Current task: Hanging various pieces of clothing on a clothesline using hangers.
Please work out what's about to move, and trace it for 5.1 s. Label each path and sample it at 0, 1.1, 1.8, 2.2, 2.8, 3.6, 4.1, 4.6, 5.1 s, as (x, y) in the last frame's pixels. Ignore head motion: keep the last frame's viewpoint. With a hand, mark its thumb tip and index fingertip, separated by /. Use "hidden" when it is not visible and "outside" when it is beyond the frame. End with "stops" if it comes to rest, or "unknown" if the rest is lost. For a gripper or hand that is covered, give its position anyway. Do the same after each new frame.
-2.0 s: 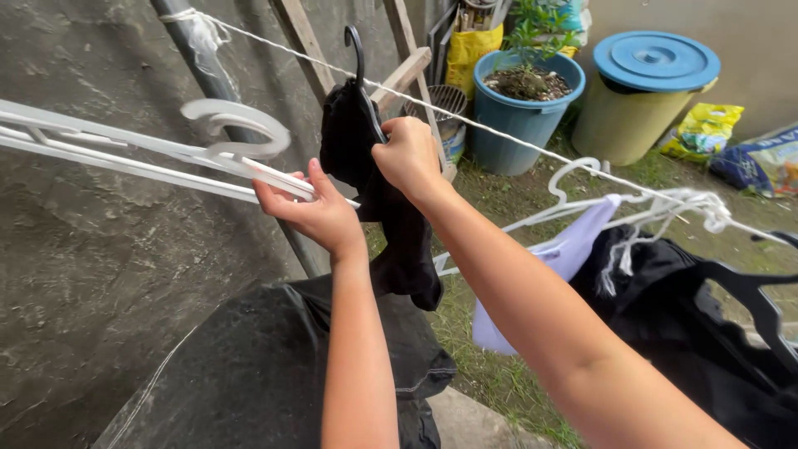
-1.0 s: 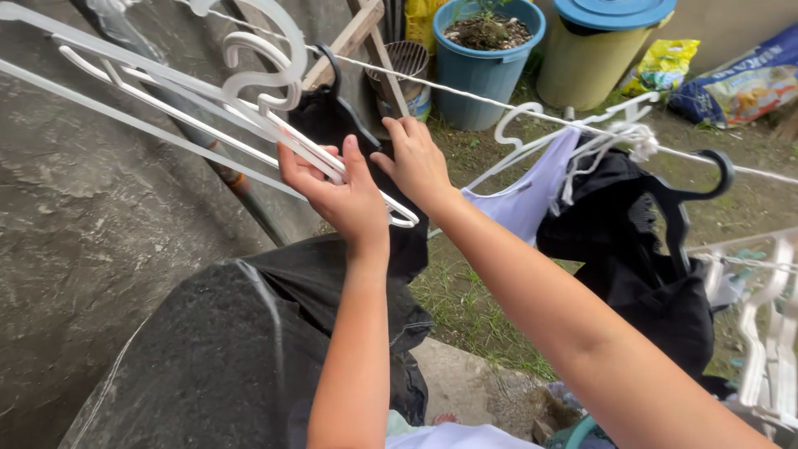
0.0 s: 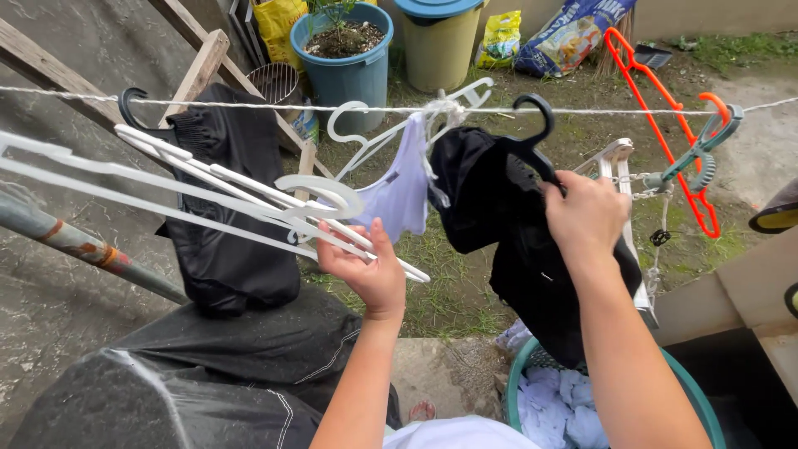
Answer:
black shorts on black hanger: (524, 231) (455, 285) (324, 268) (293, 256) (295, 237) stops
lavender top on white hanger: (397, 187) (397, 187) (397, 187) (397, 187) (399, 183) (412, 231) (397, 216) stops
translucent white plastic hanger: (187, 200) (151, 161) (54, 171) (192, 137) (259, 132) (298, 129) (399, 107) (569, 172) (609, 251)
white plastic hanger: (274, 206) (193, 206) (111, 216) (138, 170) (244, 179) (304, 177) (387, 139) (584, 184) (645, 279)
left hand: (381, 226)/(323, 225) (266, 238)/(214, 219) (199, 242)/(132, 230) (223, 224)/(179, 195) (314, 213)/(272, 185) (361, 204)/(317, 175) (442, 184)/(405, 147) (607, 254)/(584, 212) (696, 338)/(682, 325)
right hand: (545, 185)/(554, 180) (513, 241)/(507, 230) (275, 182)/(268, 153) (273, 200)/(269, 174) (338, 142)/(372, 131) (373, 168)/(379, 160) (409, 175)/(391, 162) (634, 258)/(612, 194) (690, 309)/(650, 289)

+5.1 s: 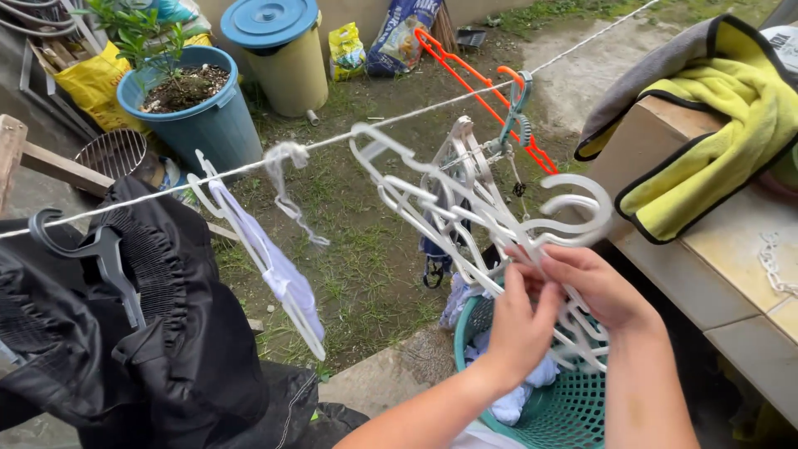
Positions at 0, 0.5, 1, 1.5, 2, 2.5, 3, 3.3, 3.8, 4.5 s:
translucent white plastic hanger: (480, 231) (501, 226) (503, 226) (496, 223) (470, 234) (444, 244) (374, 179) (386, 208) stops
white plastic hanger: (505, 249) (549, 254) (527, 235) (504, 201) (490, 199) (463, 197) (442, 182) (450, 193) (438, 188) (438, 188)
left hand: (555, 284)/(544, 277) (590, 274)/(574, 270) (585, 281)/(567, 278) (581, 294)/(564, 288) (564, 301)/(543, 297) (503, 267)/(493, 269) (407, 186)/(411, 182) (405, 211)/(377, 209) (594, 317)/(604, 300) (480, 327)/(473, 308)
right hand: (546, 260)/(517, 253) (571, 233)/(552, 238) (565, 216)/(547, 225) (529, 181)/(512, 203) (518, 182)/(500, 202) (478, 169)/(464, 183) (439, 144)/(430, 161) (454, 160)/(453, 162) (593, 285)/(586, 295) (492, 367)/(491, 359)

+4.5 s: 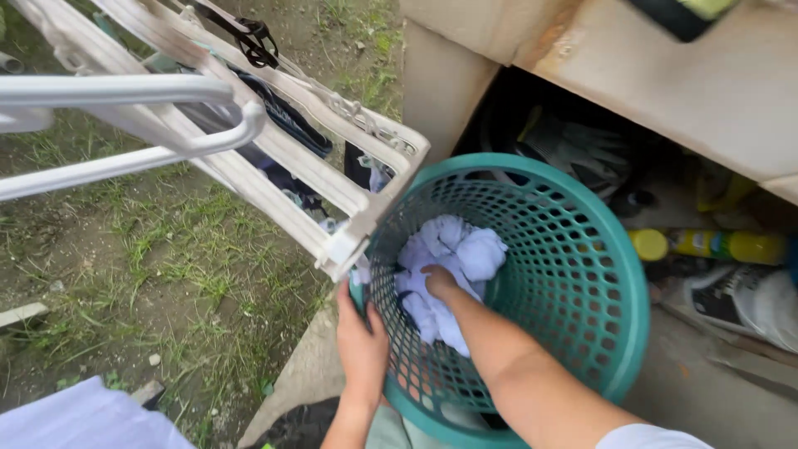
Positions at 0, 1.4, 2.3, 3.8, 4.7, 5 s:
white plastic hanger: (125, 125) (125, 125) (125, 125) (125, 125) (38, 77) (324, 141)
small lavender tank top: (436, 274) hidden hidden hidden outside outside

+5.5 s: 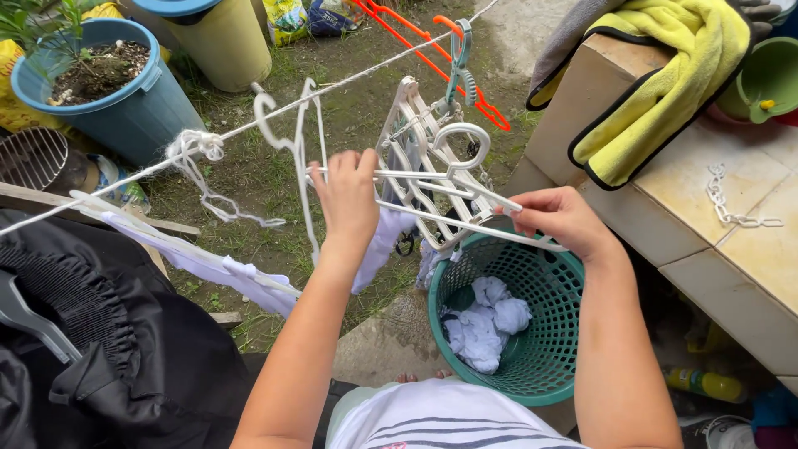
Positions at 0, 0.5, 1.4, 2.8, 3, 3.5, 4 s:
white plastic hanger: (443, 200) (466, 183) (436, 163) (420, 191) (441, 183) (450, 193) (417, 191)
small lavender tank top: (380, 237) (394, 255) (414, 242) (408, 241) (443, 238) (456, 237) (420, 240)
left hand: (360, 177)/(371, 162) (384, 197)/(381, 190) (346, 183)/(343, 181) (334, 209)/(333, 206) (349, 215)/(349, 211) (363, 220)/(366, 215) (345, 203)/(346, 199)
right hand: (512, 216)/(498, 212) (422, 247)/(428, 237) (465, 230)/(471, 209) (501, 201)/(495, 203) (532, 187)/(534, 190) (541, 170)/(545, 170) (486, 189)/(480, 175)

